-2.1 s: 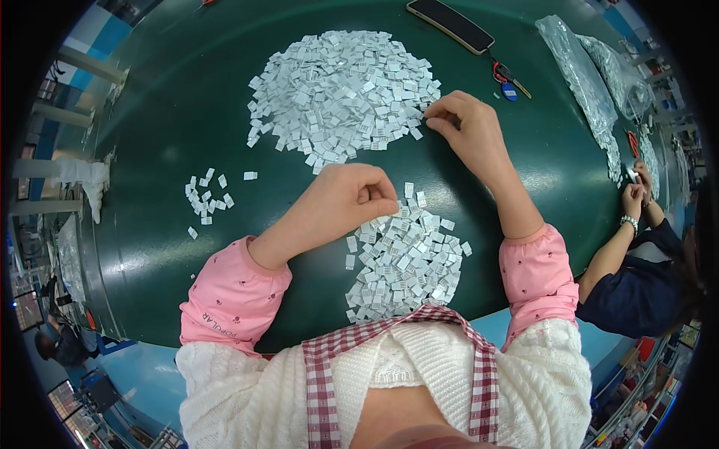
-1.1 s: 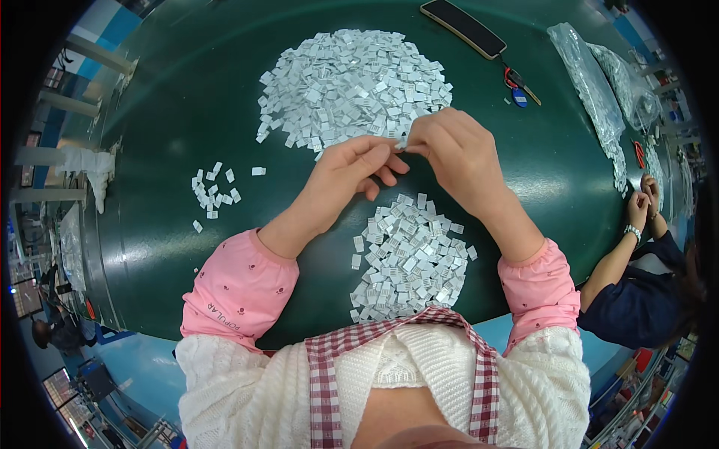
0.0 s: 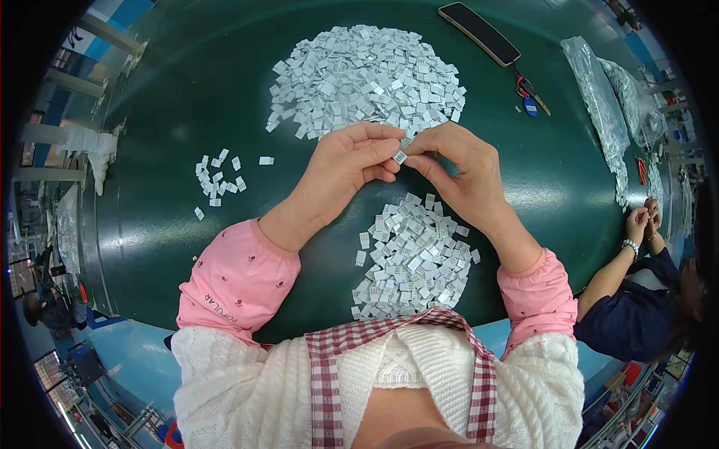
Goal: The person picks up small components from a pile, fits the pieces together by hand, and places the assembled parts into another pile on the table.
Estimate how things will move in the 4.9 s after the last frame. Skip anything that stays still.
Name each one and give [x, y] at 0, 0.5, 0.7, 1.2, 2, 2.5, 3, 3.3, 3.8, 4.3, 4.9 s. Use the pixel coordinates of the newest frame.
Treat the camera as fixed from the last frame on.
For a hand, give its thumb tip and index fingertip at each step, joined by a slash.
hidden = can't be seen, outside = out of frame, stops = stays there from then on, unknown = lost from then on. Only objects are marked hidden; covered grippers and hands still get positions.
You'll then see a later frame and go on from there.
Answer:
small white component: [400, 157] [396, 162] [430, 202] [430, 201] [430, 201] [430, 201] [430, 201] hidden hidden hidden hidden
small white component: hidden hidden hidden [434, 124] [409, 148] [408, 148] [410, 150] [415, 162] [422, 195] [434, 201] [434, 201]
left hand: [392, 147]/[402, 137] [396, 153]/[407, 145] [417, 199]/[428, 189] [414, 206]/[426, 199] [400, 155]/[408, 135] [398, 155]/[405, 139] [403, 163]/[404, 145] [409, 177]/[406, 162] [413, 183]/[404, 167] [407, 181]/[400, 168] [408, 172]/[405, 164]
right hand: [413, 162]/[413, 155] [421, 152]/[421, 146] [462, 117]/[460, 114] [447, 128]/[444, 118] [417, 149]/[416, 157] [414, 150]/[415, 160] [417, 141]/[417, 156] [418, 147]/[416, 165] [419, 186]/[419, 196] [468, 116]/[464, 108] [468, 114]/[467, 105]

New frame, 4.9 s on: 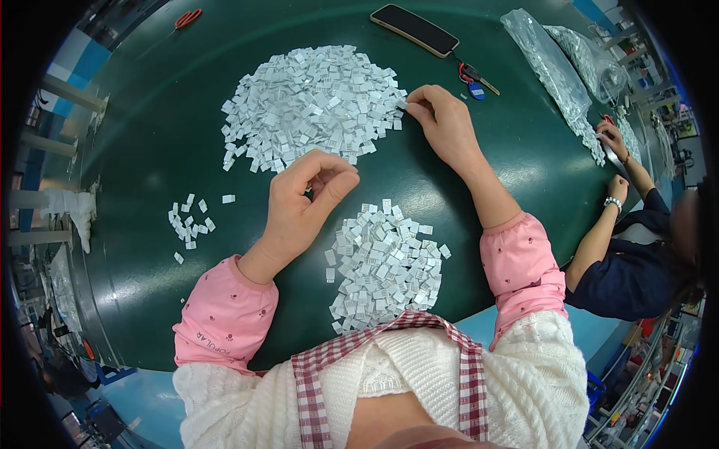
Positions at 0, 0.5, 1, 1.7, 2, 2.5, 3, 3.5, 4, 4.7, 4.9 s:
small white component: [402, 104] [353, 155] [352, 154] [357, 168] hidden hidden hidden hidden hidden hidden hidden
small white component: hidden hidden hidden hidden [363, 148] [362, 153] [351, 155] [342, 163] [343, 160] hidden hidden
left hand: [356, 184]/[352, 176] [345, 165]/[350, 149] [343, 166]/[344, 145] [360, 187]/[353, 154] [350, 190]/[349, 167] [339, 170]/[345, 158] [341, 164]/[349, 150] [335, 162]/[344, 150] [335, 160]/[345, 146] [314, 148]/[318, 128] [316, 150]/[320, 130]
right hand: [413, 113]/[411, 104] [365, 152]/[359, 149] [366, 155]/[357, 147] [360, 162]/[347, 166] [386, 206]/[379, 209] [381, 150]/[376, 143] [371, 158]/[368, 152] [355, 174]/[345, 156] [351, 172]/[343, 154] [377, 162]/[371, 154] [365, 164]/[360, 158]

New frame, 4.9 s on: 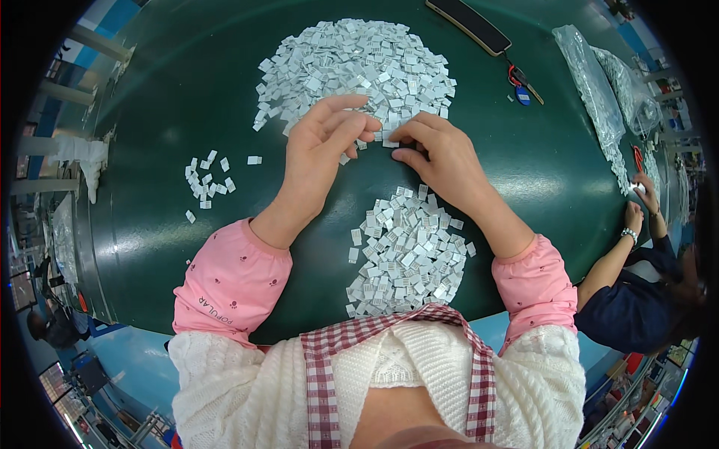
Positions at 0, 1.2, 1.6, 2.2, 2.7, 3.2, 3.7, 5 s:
small white component: [390, 143] [375, 135] [369, 140] [381, 143] hidden hidden hidden hidden
left hand: [360, 123]/[366, 104] [367, 138]/[373, 141] [365, 137]/[372, 138] [374, 141]/[382, 145] [371, 125]/[380, 131] [332, 124]/[339, 126] [276, 136]/[282, 135] [358, 136]/[367, 131]
right hand: [405, 147]/[401, 140] [381, 155]/[382, 136] [380, 161]/[379, 141] [389, 159]/[386, 137] [424, 141]/[423, 122] [448, 126]/[446, 113] [430, 148]/[422, 142] [375, 142]/[365, 118]

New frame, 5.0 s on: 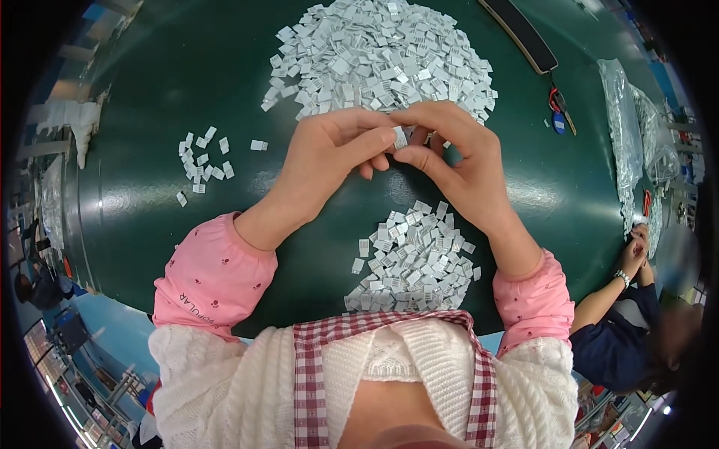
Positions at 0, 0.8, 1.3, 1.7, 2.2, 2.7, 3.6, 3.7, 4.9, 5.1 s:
small white component: [400, 137] [398, 141] [410, 131] [422, 141] hidden hidden hidden hidden hidden hidden
small white component: [258, 145] [258, 145] [259, 144] [260, 143] [249, 146] [236, 149] stops
small white component: hidden hidden hidden hidden hidden [335, 149] [420, 146] [423, 147] [425, 144] [425, 155]
left hand: [387, 138]/[396, 132] [385, 138]/[393, 115] [291, 119]/[294, 103] [266, 149]/[270, 133] [289, 149]/[292, 137] [339, 157]/[346, 145] [409, 149]/[420, 139] [416, 149]/[426, 140] [410, 143]/[419, 138] [369, 113]/[372, 102]
right hand: [405, 148]/[398, 118] [400, 153]/[392, 132] [414, 139]/[404, 124] [426, 151]/[418, 131] [421, 208]/[413, 196] [426, 175]/[413, 169] [438, 151]/[427, 138] [439, 149]/[429, 135] [425, 159]/[423, 130] [429, 166]/[427, 138]

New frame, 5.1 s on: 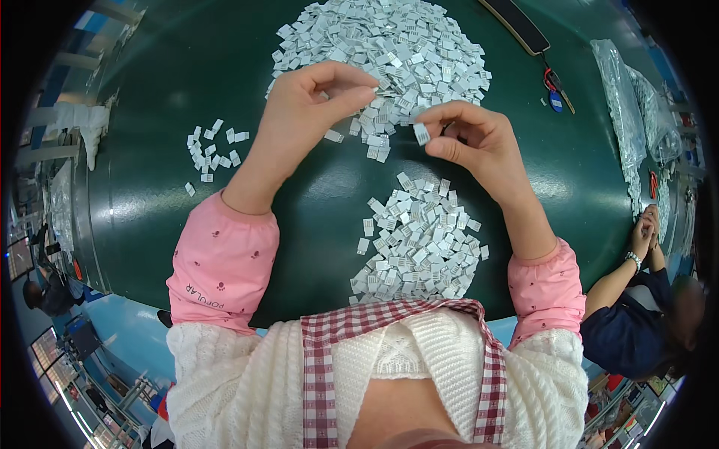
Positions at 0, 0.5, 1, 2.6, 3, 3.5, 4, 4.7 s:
small white component: hidden [370, 138] [406, 136] [412, 142] [414, 139] [409, 134] [411, 130] [423, 144]
left hand: [365, 95]/[368, 87] [365, 146]/[369, 137] [387, 135]/[390, 131] [405, 142]/[409, 128] [402, 145]/[413, 132] [397, 132]/[407, 125] [399, 129]/[412, 122] [411, 154]/[417, 136]
right hand: [426, 144]/[422, 117] [416, 215]/[404, 199] [414, 152]/[410, 142] [424, 137]/[416, 145] [428, 132]/[420, 142] [420, 140]/[410, 153] [423, 136]/[417, 145] [432, 126]/[423, 138]

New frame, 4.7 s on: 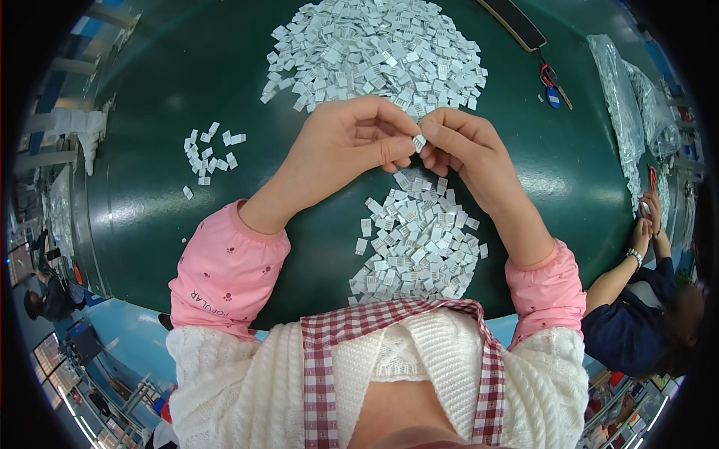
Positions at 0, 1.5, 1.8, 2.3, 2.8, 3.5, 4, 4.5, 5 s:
small white component: hidden [383, 152] [384, 139] [393, 135] [392, 137] [405, 134] [407, 132] [408, 132] hidden
left hand: [407, 153]/[414, 134] [372, 152]/[379, 147] [374, 143]/[376, 136] [369, 120]/[371, 109] [387, 138]/[395, 127] [395, 128]/[396, 116] [397, 128]/[401, 115] [393, 126]/[399, 111] [373, 134]/[377, 127]
right hand: [428, 124]/[419, 137] [417, 195]/[417, 195] [416, 163]/[410, 153] [414, 149]/[407, 128] [418, 149]/[409, 130] [406, 155]/[399, 125] [407, 151]/[400, 128] [408, 155]/[405, 132] [417, 180]/[410, 164]

